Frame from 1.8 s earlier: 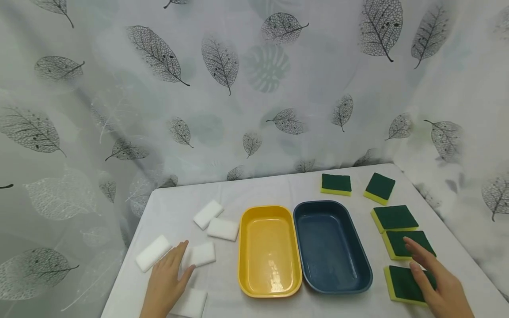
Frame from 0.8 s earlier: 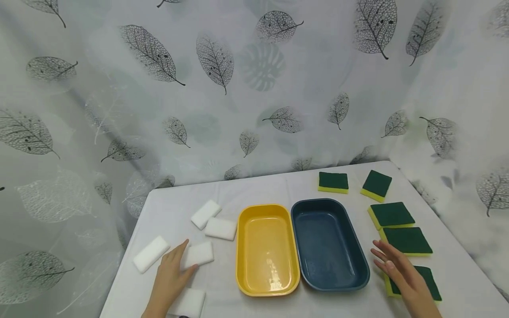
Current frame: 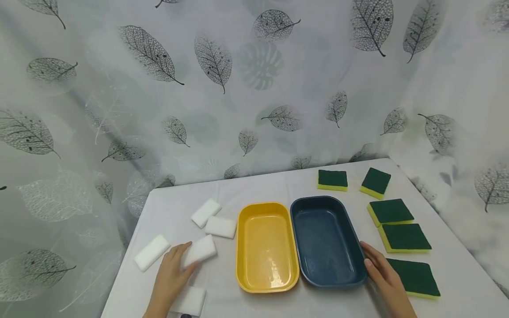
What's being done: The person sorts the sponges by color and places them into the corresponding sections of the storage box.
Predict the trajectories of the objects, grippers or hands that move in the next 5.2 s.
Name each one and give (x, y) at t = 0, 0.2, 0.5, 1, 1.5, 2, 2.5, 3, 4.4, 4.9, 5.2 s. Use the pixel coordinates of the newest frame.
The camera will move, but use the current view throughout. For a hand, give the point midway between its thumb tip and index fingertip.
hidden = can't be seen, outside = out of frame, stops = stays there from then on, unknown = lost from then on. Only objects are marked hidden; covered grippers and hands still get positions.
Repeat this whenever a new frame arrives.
white sponge: (200, 252) (204, 252) (208, 252) (225, 255) (257, 255) (284, 253) (309, 252) (325, 256) (334, 267) (334, 263) (334, 262)
left hand: (196, 253) (201, 254) (206, 253) (225, 259) (256, 257) (282, 255) (306, 255) (323, 258) (331, 268) stops

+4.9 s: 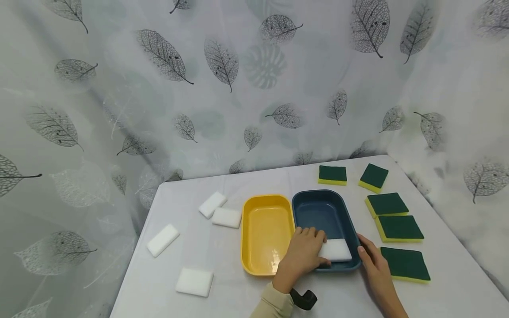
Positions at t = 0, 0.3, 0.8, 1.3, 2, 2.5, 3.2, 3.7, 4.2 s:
left hand: (329, 253) (328, 253) (329, 254) (328, 249) (318, 230) (290, 215) (238, 208) (217, 215) (213, 219)

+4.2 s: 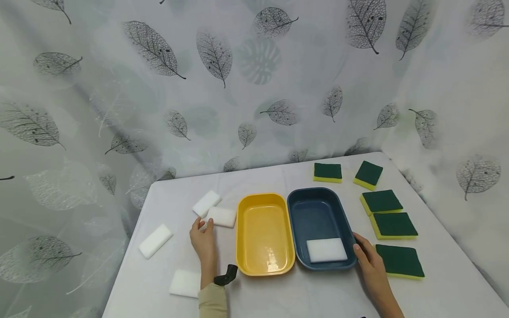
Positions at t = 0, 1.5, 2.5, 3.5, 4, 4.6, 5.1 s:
white sponge: (221, 217) (221, 218) (213, 218) (220, 214) (223, 211) (236, 209) (250, 209)
left hand: (207, 219) (211, 222) (203, 223) (208, 214) (210, 213) (224, 211) (238, 210)

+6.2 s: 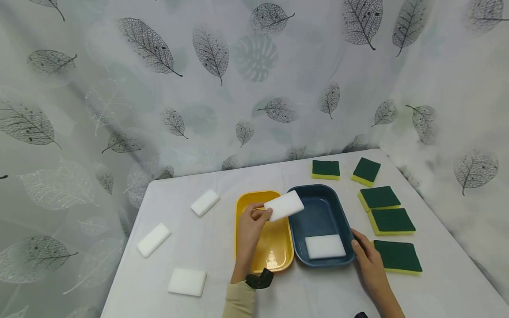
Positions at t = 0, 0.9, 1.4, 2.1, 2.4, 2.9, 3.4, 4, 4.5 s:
white sponge: (284, 206) (308, 212) (314, 215) (320, 217) (320, 219) (320, 223) (322, 229) stops
left hand: (271, 207) (294, 209) (300, 210) (311, 209) (312, 212) (312, 216) (313, 222) (310, 227) (310, 227)

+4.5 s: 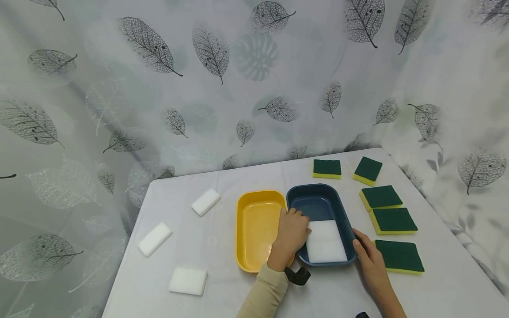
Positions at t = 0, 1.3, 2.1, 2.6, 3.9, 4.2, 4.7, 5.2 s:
left hand: (311, 227) (299, 226) (261, 233) (235, 233) (188, 259) (179, 273) (177, 286) (180, 287)

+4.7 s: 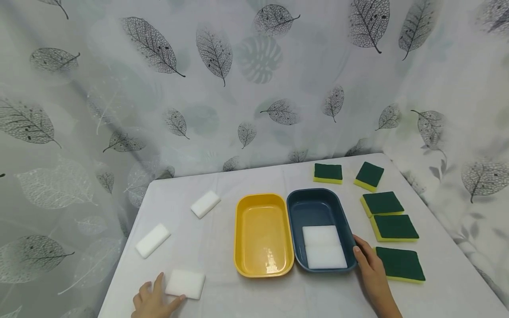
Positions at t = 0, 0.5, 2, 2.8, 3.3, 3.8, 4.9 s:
white sponge: (185, 284) (185, 285) (188, 275) (201, 256) (218, 240) (233, 230) (267, 216)
left hand: (175, 289) (177, 291) (173, 284) (186, 264) (203, 248) (218, 238) (252, 221)

